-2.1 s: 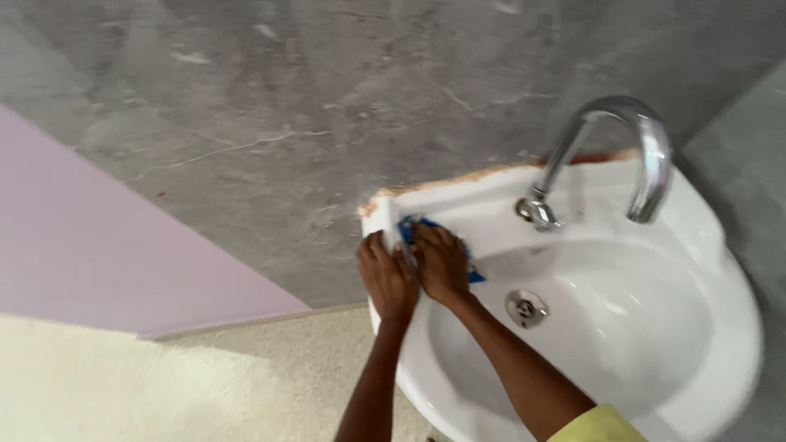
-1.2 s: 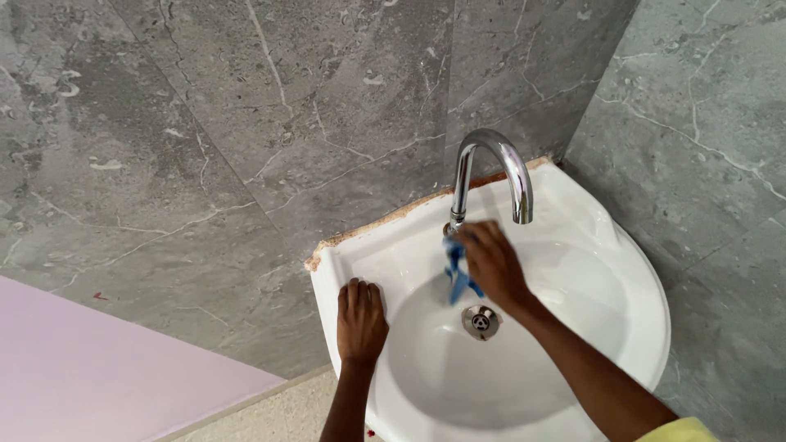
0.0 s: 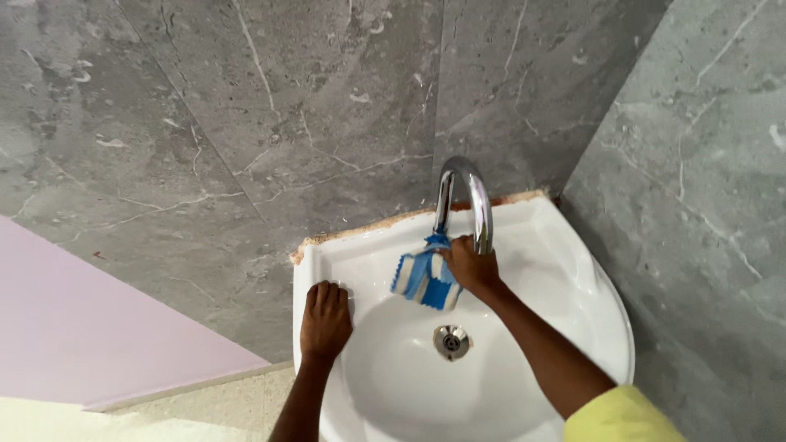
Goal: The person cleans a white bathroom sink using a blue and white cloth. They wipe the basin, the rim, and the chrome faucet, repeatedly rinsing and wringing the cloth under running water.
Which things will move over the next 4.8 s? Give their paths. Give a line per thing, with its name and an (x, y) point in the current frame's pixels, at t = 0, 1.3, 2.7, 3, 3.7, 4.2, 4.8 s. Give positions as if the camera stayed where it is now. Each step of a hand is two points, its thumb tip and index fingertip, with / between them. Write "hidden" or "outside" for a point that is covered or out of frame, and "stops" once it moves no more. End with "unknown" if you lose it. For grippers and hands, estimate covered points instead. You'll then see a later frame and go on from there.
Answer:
blue and white striped cloth: (426, 276) (438, 259) (434, 190) (426, 236) (432, 178) (452, 232) (457, 219)
left hand: (339, 306)/(338, 293) (372, 286)/(368, 270) stops
right hand: (439, 248)/(455, 250) (421, 245)/(433, 231) (425, 188)/(440, 186) (411, 219)/(427, 219) (429, 188)/(435, 170) (482, 251)/(448, 242) (449, 180)/(431, 144)

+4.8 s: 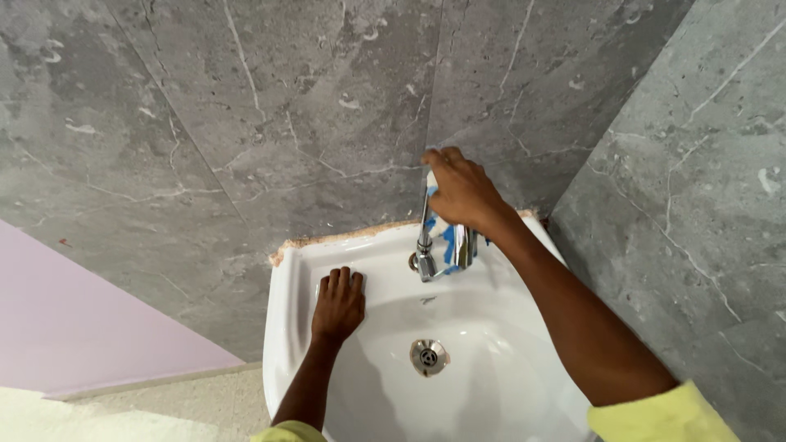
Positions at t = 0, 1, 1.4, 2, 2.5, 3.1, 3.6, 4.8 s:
blue and white striped cloth: (447, 233) (442, 233) (464, 296) (456, 256) (451, 295) (451, 301) (419, 339) (449, 285)
left hand: (356, 292)/(354, 280) (355, 291)/(354, 282) (357, 290)/(355, 279) (355, 290)/(354, 280) (355, 291)/(354, 281) (404, 303)/(391, 294) (414, 315)/(420, 320) (442, 255)/(449, 280)
right hand: (442, 195)/(427, 157) (447, 233)/(465, 211) (469, 240)/(450, 236) (446, 243)/(457, 235) (464, 256)/(452, 255) (493, 292)/(456, 284) (460, 320)/(461, 300) (443, 272)/(427, 279)

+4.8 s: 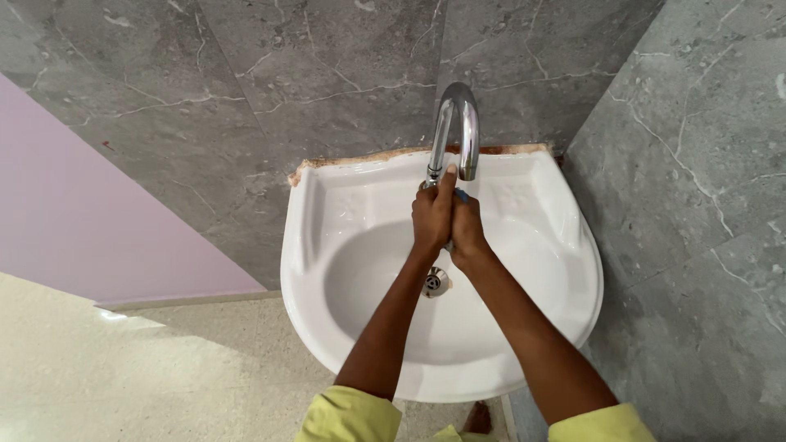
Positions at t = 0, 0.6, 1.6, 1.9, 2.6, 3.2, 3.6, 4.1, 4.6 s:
blue and white striped cloth: (456, 203) (451, 224) (451, 201) (444, 217) (452, 174) (455, 163) (464, 154) (466, 159) (469, 162)
left hand: (451, 169)/(456, 199) (450, 190)/(450, 206) (390, 189)/(398, 191) (373, 176)/(377, 197) (414, 174)/(409, 143) (364, 231)/(354, 206) stops
right hand: (451, 190)/(435, 198) (447, 203)/(438, 214) (508, 184)/(506, 175) (526, 179)/(530, 168) (443, 140)/(462, 135) (457, 128)/(477, 111) (462, 125)/(457, 122) (466, 140)/(484, 118) (467, 110)/(458, 84)

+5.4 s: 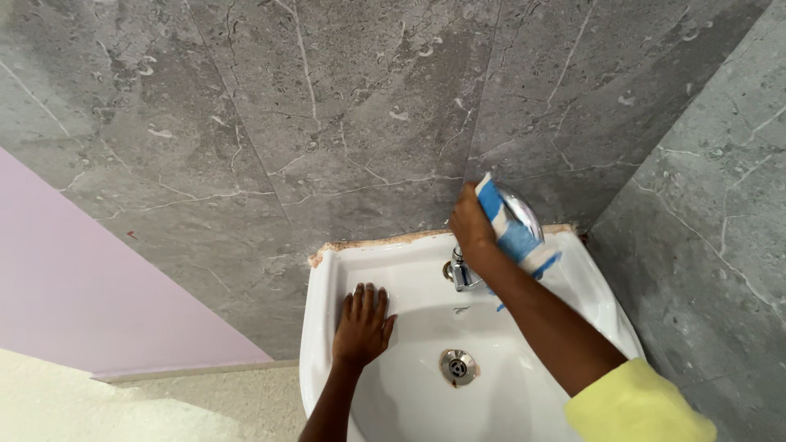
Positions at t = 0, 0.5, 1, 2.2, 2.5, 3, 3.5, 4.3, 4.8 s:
blue and white striped cloth: (512, 231) (475, 258) (487, 241) (495, 219) (477, 228) (473, 243) (475, 241) (466, 234) (479, 298)
right hand: (466, 225)/(469, 216) (466, 236)/(468, 234) (500, 219)/(515, 200) (474, 208)/(474, 198) (467, 226)/(467, 214) (465, 244)/(465, 230) (455, 247)/(455, 232) (482, 211)/(493, 196) (479, 292)/(480, 289)

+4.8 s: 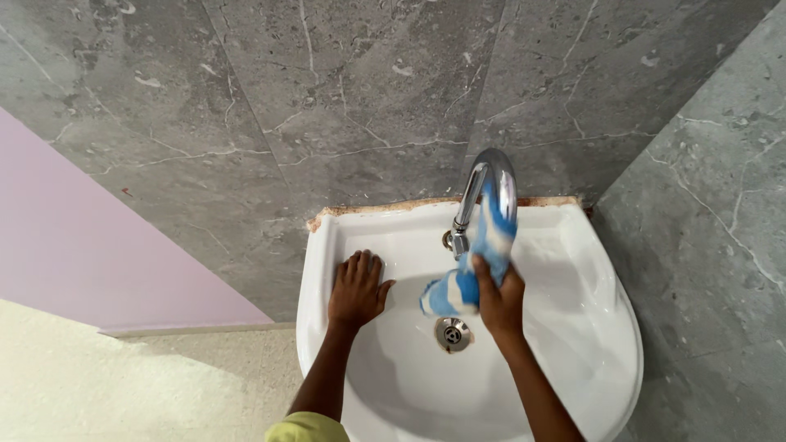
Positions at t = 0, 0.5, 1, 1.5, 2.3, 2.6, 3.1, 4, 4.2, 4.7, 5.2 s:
blue and white striped cloth: (476, 264) (467, 248) (463, 259) (475, 264) (541, 201) (458, 251) (463, 254) (462, 260) (466, 257) (464, 268) (455, 235)
right hand: (476, 258)/(479, 255) (460, 258)/(463, 238) (465, 247)/(473, 242) (480, 259)/(468, 244) (537, 205)/(545, 188) (444, 282)/(449, 269) (454, 258)/(461, 246) (463, 253)/(475, 247) (472, 260)/(468, 242) (463, 255)/(469, 249) (453, 252)/(461, 221)

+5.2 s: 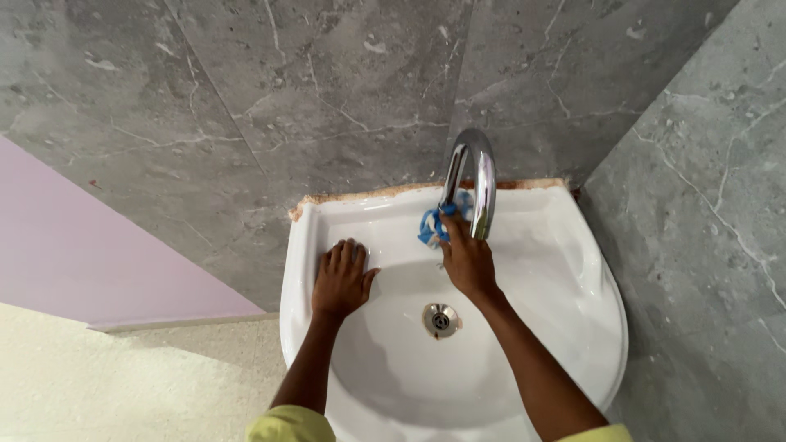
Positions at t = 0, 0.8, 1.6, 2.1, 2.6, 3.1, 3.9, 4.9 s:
blue and white striped cloth: (442, 222) (517, 221) (477, 267) (463, 209) (475, 292) (484, 280) (481, 267) (453, 189)
left hand: (375, 269)/(357, 246) (376, 269)/(360, 247) (377, 268)/(361, 247) (377, 267)/(360, 245) (386, 269)/(375, 253) (505, 267)/(510, 272) (472, 239)/(488, 258) (374, 263)/(369, 243)
right hand: (441, 239)/(448, 208) (532, 195)/(519, 200) (468, 255)/(474, 237) (440, 228)/(438, 211) (483, 272)/(478, 261) (494, 268)/(480, 272) (488, 256)/(466, 239) (450, 219)/(453, 187)

